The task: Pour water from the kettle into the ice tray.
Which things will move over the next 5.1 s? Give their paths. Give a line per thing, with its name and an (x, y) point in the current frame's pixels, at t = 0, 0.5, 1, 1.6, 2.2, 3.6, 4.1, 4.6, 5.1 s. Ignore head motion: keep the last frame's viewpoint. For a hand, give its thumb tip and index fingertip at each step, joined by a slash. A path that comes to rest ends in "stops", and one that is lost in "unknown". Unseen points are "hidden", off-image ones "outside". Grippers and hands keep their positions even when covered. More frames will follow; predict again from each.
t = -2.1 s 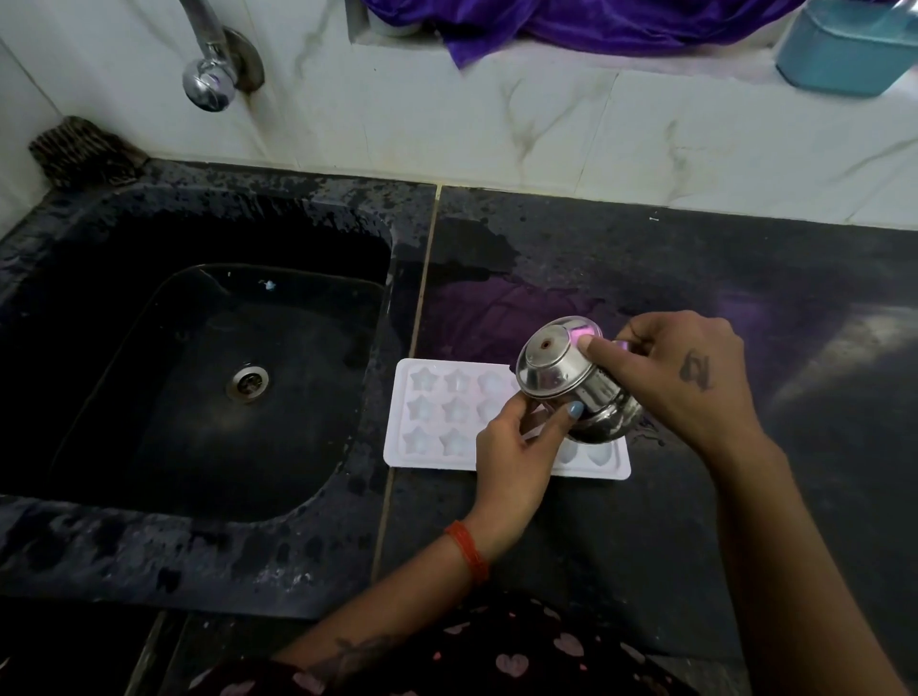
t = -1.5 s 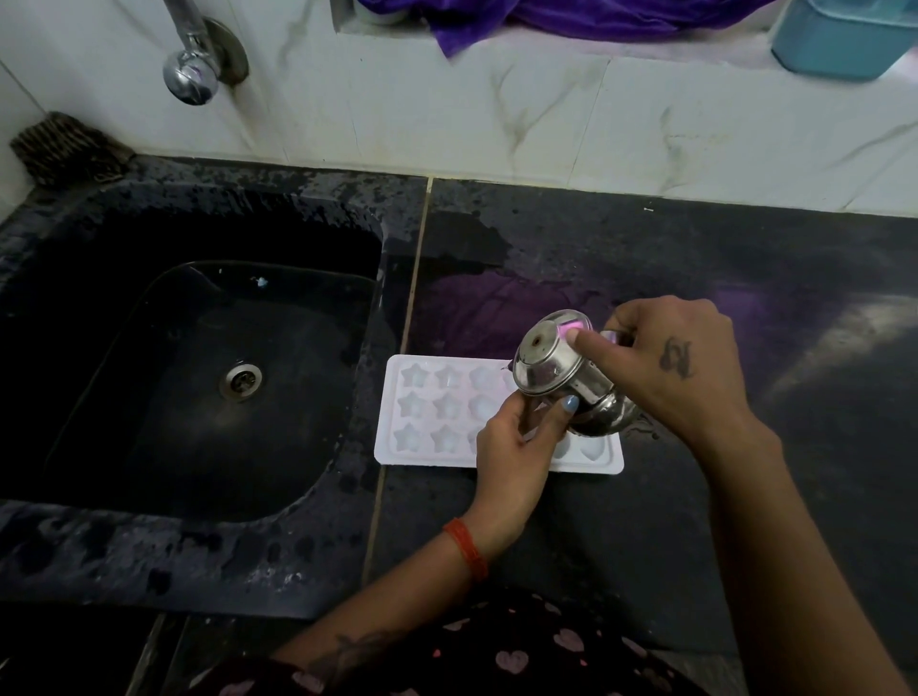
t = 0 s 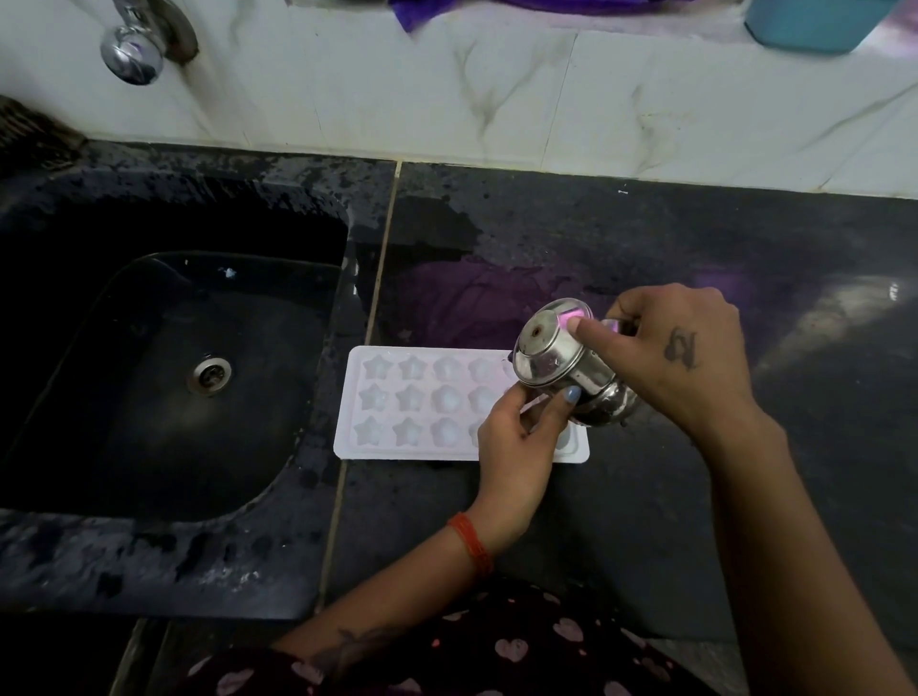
small steel kettle: (572, 362) (575, 359) (594, 363) (602, 363) (605, 360) (641, 368) (642, 366) (548, 358) (445, 367)
left hand: (573, 386)/(569, 375) (578, 385)/(573, 370) (596, 387)/(588, 370) (599, 386)/(597, 374) (603, 384)/(594, 367) (630, 395)/(627, 387) (644, 388)/(630, 373) (550, 381)/(532, 365) (450, 394)/(448, 381)
right hand: (572, 304)/(611, 342) (578, 305)/(612, 344) (604, 309)/(636, 353) (601, 307)/(646, 350) (616, 307)/(647, 352) (642, 309)/(685, 352) (655, 310)/(680, 352) (557, 306)/(584, 342) (425, 315)/(468, 346)

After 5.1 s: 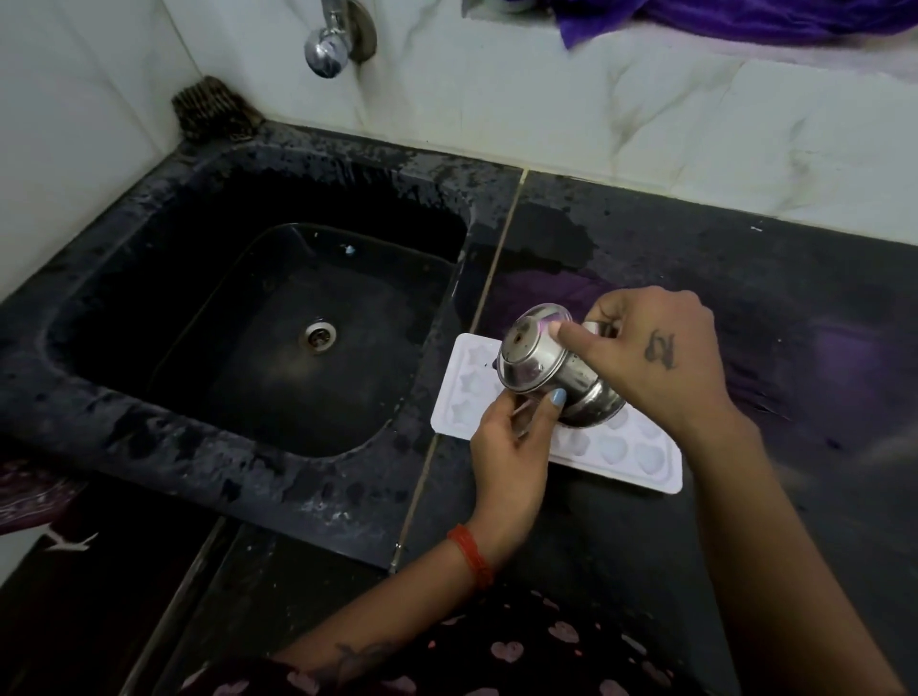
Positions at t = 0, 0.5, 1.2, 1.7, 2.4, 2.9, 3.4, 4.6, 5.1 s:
small steel kettle: (558, 364) (549, 365) (575, 375) (586, 382) (595, 385) (627, 396) (633, 396) (678, 417) (680, 416)
left hand: (555, 392)/(553, 381) (544, 392)/(547, 386) (576, 403)/(571, 389) (577, 410)/(577, 403) (588, 413)/(581, 401) (620, 425)/(618, 414) (620, 425)/(620, 421) (675, 443)/(664, 438) (665, 446)/(667, 440)
right hand: (554, 312)/(589, 348) (539, 307)/(572, 336) (580, 322)/(605, 355) (582, 326)/(612, 362) (596, 333)/(627, 368) (631, 344)/(664, 382) (632, 336)/(663, 374) (686, 357)/(725, 409) (685, 354)/(719, 397)

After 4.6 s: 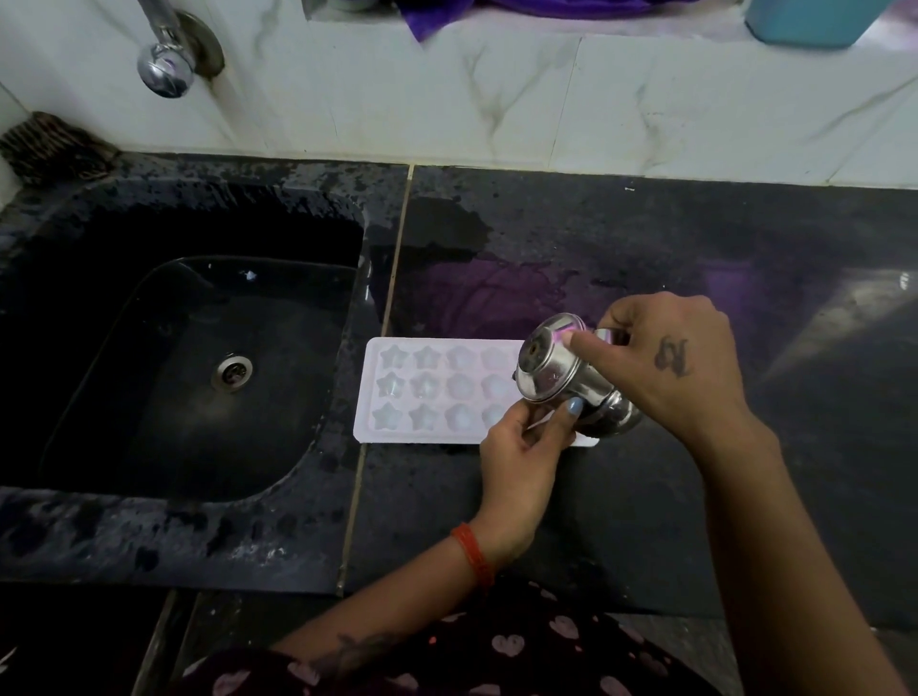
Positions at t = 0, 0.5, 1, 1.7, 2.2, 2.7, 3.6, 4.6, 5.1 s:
small steel kettle: (575, 375) (578, 374) (589, 376) (619, 377) (619, 372) (645, 374) (653, 365) (583, 363) (456, 371)
left hand: (579, 399)/(573, 397) (573, 404)/(576, 398) (596, 406)/(582, 390) (612, 407)/(616, 400) (616, 400)/(615, 392) (654, 401)/(637, 389) (648, 397)/(643, 383) (586, 388)/(576, 374) (474, 397)/(472, 387)
right hand: (568, 318)/(607, 359) (566, 316)/(603, 349) (592, 326)/(624, 362) (609, 320)/(645, 351) (610, 316)/(644, 348) (649, 325)/(685, 361) (641, 311)/(672, 339) (581, 316)/(610, 340) (427, 333)/(470, 343)

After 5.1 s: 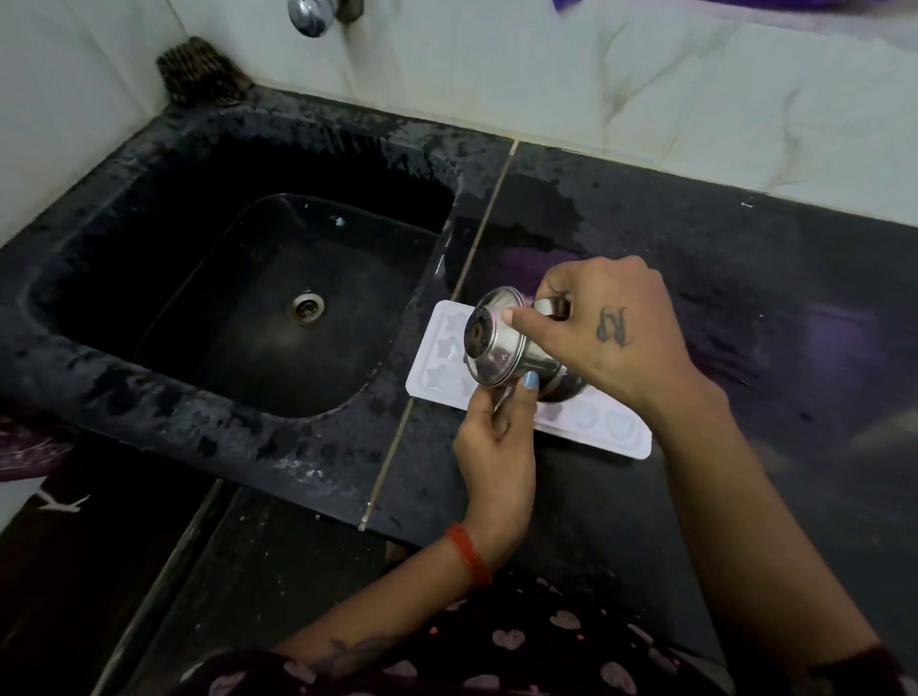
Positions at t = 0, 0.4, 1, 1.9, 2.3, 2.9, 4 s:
small steel kettle: (521, 346) (492, 344) (508, 348) (527, 362) (547, 367) (570, 376) (596, 383)
left hand: (531, 376)/(531, 367) (507, 370)/(515, 369) (515, 381)/(511, 366) (537, 396)/(546, 380) (551, 396)/(546, 385) (573, 410)/(577, 399) (595, 415)/(593, 397)
right hand: (502, 300)/(543, 319) (458, 300)/(494, 306) (501, 304)/(533, 326) (501, 317)/(538, 333) (538, 320)/(574, 346) (560, 327)/(595, 357) (595, 340)/(627, 368)

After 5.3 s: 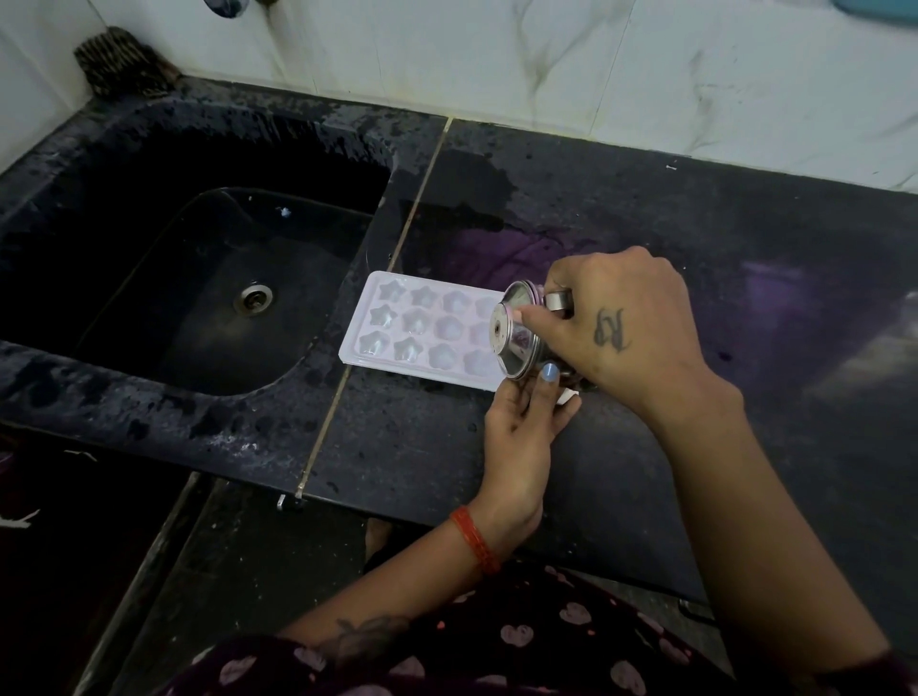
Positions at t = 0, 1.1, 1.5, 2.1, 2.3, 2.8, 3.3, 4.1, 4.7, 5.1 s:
small steel kettle: (541, 336) (579, 342) (578, 342) (581, 340) (594, 341) (618, 348) (619, 350) (627, 345) (536, 303) (454, 207)
left hand: (546, 370)/(554, 358) (588, 382)/(593, 371) (591, 382)/(599, 373) (593, 378)/(597, 365) (601, 377)/(595, 361) (629, 389)/(636, 380) (633, 389)/(645, 374) (631, 389)/(629, 372) (533, 330)/(508, 298) (448, 240)/(433, 197)
right hand: (514, 290)/(549, 305) (565, 300)/(604, 326) (561, 300)/(600, 322) (565, 299)/(599, 318) (591, 299)/(624, 326) (606, 307)/(637, 329) (604, 311)/(641, 328) (623, 300)/(651, 323) (554, 247)/(578, 286) (484, 158)/(500, 197)

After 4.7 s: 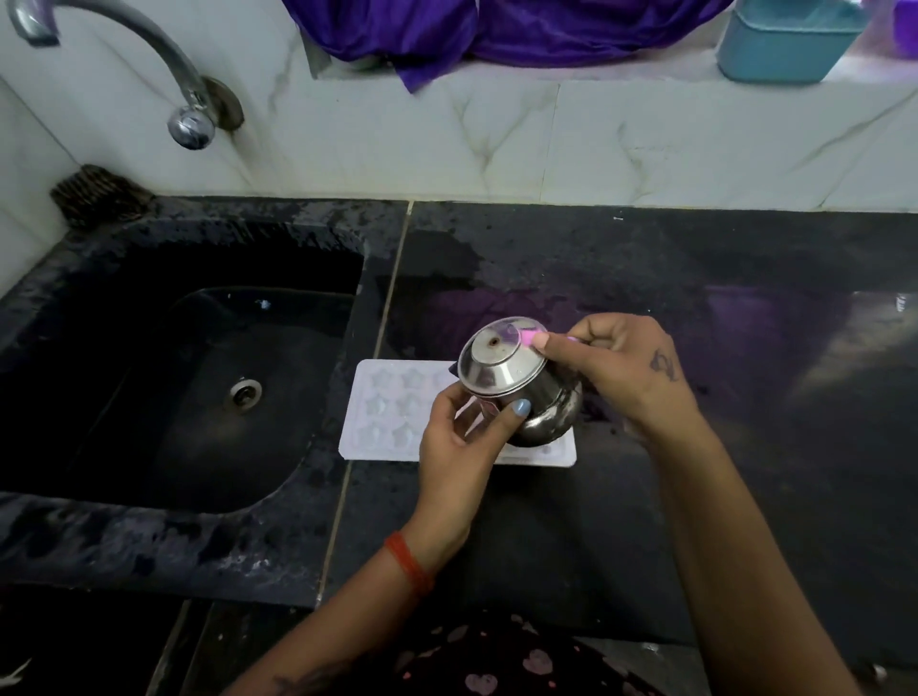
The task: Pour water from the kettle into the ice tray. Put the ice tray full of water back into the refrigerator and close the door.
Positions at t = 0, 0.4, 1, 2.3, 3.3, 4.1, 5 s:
small steel kettle: (519, 380) (430, 300) (421, 220) (422, 228) (422, 228) (422, 228) hidden
white ice tray: (458, 412) (458, 412) (458, 412) (458, 412) (443, 412) (167, 555) outside
left hand: (521, 406)/(492, 376) (428, 331)/(409, 292) (420, 241)/(400, 215) (378, 344)/(347, 299) (347, 426)/(346, 405) (26, 689)/(5, 663) unknown
right hand: (527, 333)/(555, 362) (450, 258)/(470, 289) (448, 193)/(451, 211) (489, 317)/(523, 290) (534, 396)/(542, 375) (262, 453)/(263, 415) outside

